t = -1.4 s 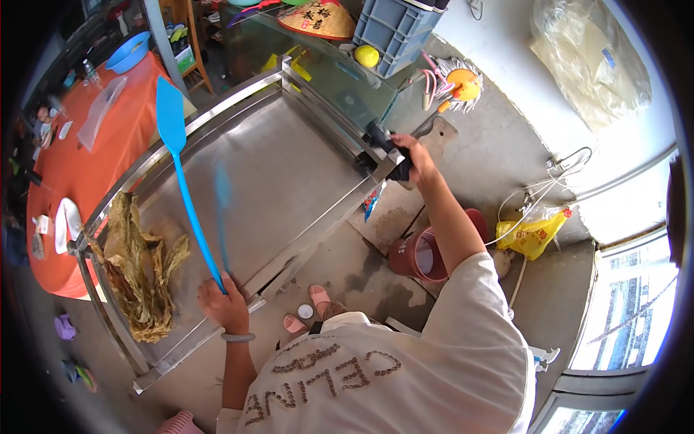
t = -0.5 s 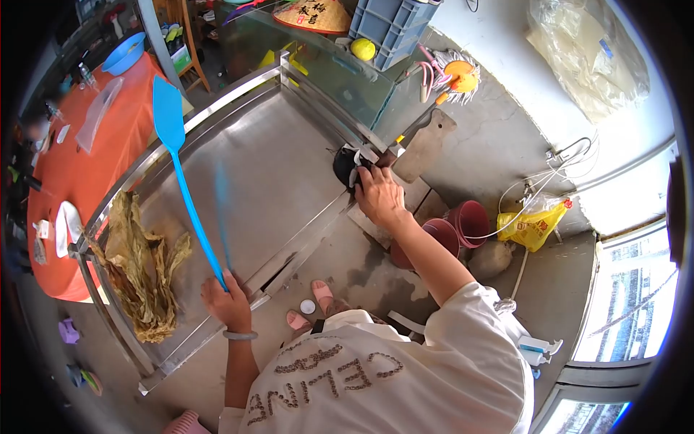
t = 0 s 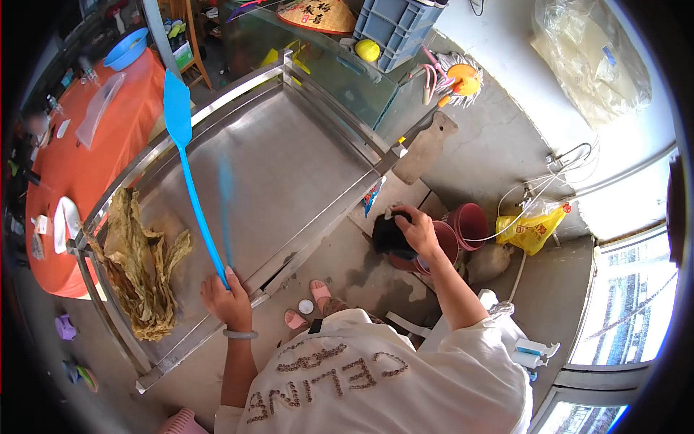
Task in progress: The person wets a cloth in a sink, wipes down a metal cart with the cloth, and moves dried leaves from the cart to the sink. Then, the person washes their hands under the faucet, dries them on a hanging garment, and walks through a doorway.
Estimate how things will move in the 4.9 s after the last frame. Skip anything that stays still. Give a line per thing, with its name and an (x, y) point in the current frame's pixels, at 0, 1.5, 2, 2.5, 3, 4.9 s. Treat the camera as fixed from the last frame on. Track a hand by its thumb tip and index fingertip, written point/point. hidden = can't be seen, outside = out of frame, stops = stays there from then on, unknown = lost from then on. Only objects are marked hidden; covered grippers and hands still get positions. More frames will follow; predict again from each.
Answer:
blue fly swatter: (188, 174) (190, 177) (192, 177) (270, 149) (289, 148) (294, 142)
black cloth with white trim: (391, 234) (226, 155) (311, 162) (325, 189) (354, 234) hidden
left hand: (229, 269)/(227, 281) (224, 268)/(222, 277) (228, 260)/(229, 274) (282, 224)/(283, 251) (321, 187)/(327, 212) unknown
right hand: (399, 218)/(398, 207) (227, 179)/(212, 161) (321, 186)/(307, 164) (336, 217)/(319, 196) (363, 248)/(352, 229) unknown

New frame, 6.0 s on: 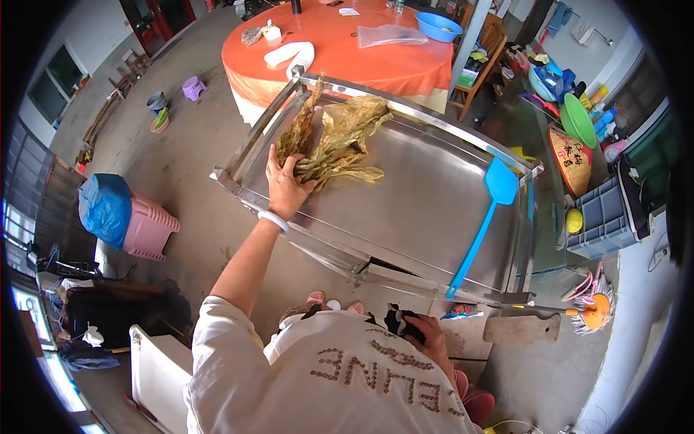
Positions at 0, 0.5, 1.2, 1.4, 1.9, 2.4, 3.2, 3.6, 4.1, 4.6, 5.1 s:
black cloth with white trim: (403, 323) (405, 323) (378, 281) (382, 228) (446, 110) (324, 74) (338, 83) (296, 71) (297, 81) (279, 64) (301, 72)
bunch of dried leaves: (331, 139) (325, 134) (165, 79) (171, 99) (192, 111) (197, 113) stops
left hand: (313, 185)/(301, 155) (310, 180)/(296, 163) (160, 125)/(153, 123) (172, 135)/(166, 135) (198, 137)/(192, 140) (203, 137)/(195, 140) stops
right hand: (407, 339)/(409, 318) (408, 338)/(410, 318) (393, 288)/(399, 263) (403, 228)/(412, 208) (454, 102)/(459, 94) (324, 81)/(328, 68) (345, 92)/(344, 76) (294, 64)/(296, 56) (301, 87)/(296, 79) (279, 53)/(283, 45) (297, 77)/(295, 68)

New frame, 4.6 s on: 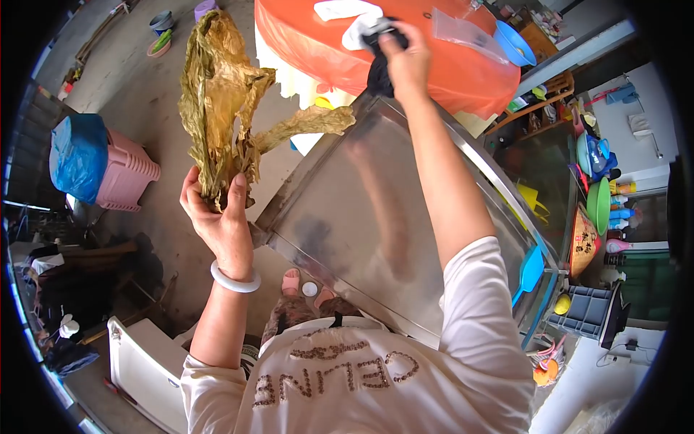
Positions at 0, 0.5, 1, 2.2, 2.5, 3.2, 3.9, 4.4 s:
black cloth with white trim: (381, 54) (408, 81) (382, 85) (370, 91) stops
right hand: (389, 38)/(399, 27) (396, 84)/(402, 70) (356, 101)/(361, 81) (352, 115)/(349, 96) stops

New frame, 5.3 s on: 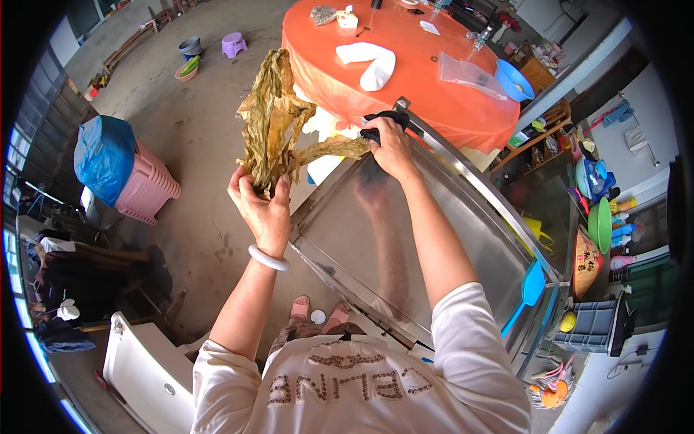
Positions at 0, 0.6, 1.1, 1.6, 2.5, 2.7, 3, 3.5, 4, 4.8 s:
black cloth with white trim: (384, 122) (384, 122) (384, 122) (381, 130) (522, 254) (531, 278) (499, 261) (460, 194) (456, 189) (392, 151)
bunch of dried leaves: (273, 122) (273, 121) (271, 121) (267, 123) (278, 125) (282, 126) (288, 125) (298, 125) stops
left hand: (284, 178)/(258, 176) (283, 178)/(257, 175) (283, 178)/(258, 176) (282, 179)/(257, 178) (285, 177)/(252, 169) (284, 177)/(254, 167) (286, 176)/(257, 165) (290, 177)/(262, 163) (293, 176)/(269, 164) (291, 177)/(264, 162)

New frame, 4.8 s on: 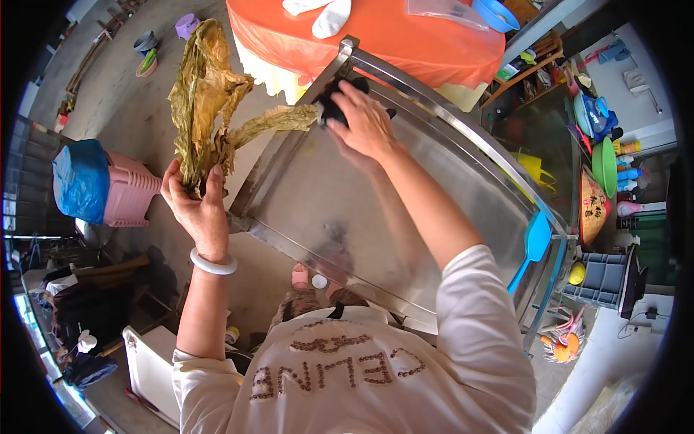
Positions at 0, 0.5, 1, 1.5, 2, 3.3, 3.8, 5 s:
black cloth with white trim: (344, 101) (348, 95) (334, 107) (281, 205) (406, 225) (421, 196) (427, 167) (400, 300)
right hand: (332, 121)/(336, 96) (329, 102)/(336, 87) (308, 131)/(309, 110) (283, 244)/(261, 224) (424, 242)/(424, 215) (416, 212)/(421, 195) (418, 186)/(424, 171) (386, 325)/(388, 308)

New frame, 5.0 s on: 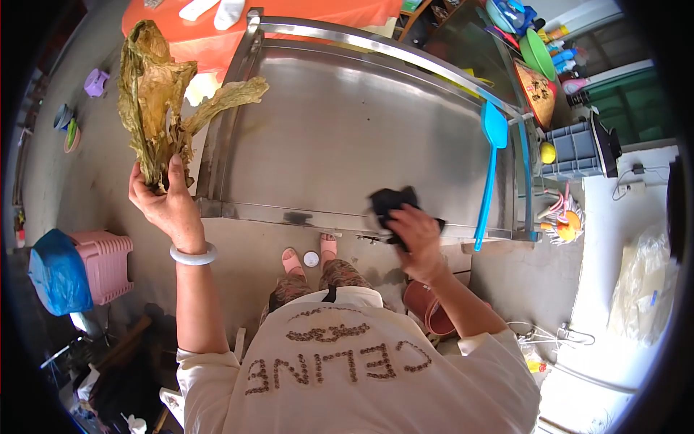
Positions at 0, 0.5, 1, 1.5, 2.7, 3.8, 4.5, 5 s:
black cloth with white trim: (399, 213) (397, 198) (235, 56) (186, 178) (416, 358) (391, 413) (382, 415) hidden
bunch of dried leaves: (158, 105) (156, 104) (105, 117) (100, 114) (116, 163) (472, 265) hidden hidden
left hand: (173, 156)/(144, 158) (171, 157)/(155, 155) (107, 162)/(102, 162) (100, 154)/(96, 155) (93, 259)/(93, 214) (358, 317)/(399, 332) unknown
right hand: (398, 244)/(391, 224) (387, 227)/(387, 203) (231, 65)/(237, 45) (213, 204)/(187, 182) (426, 357)/(429, 341) (368, 415)/(383, 410) (412, 380)/(416, 377) (290, 306)/(291, 306)

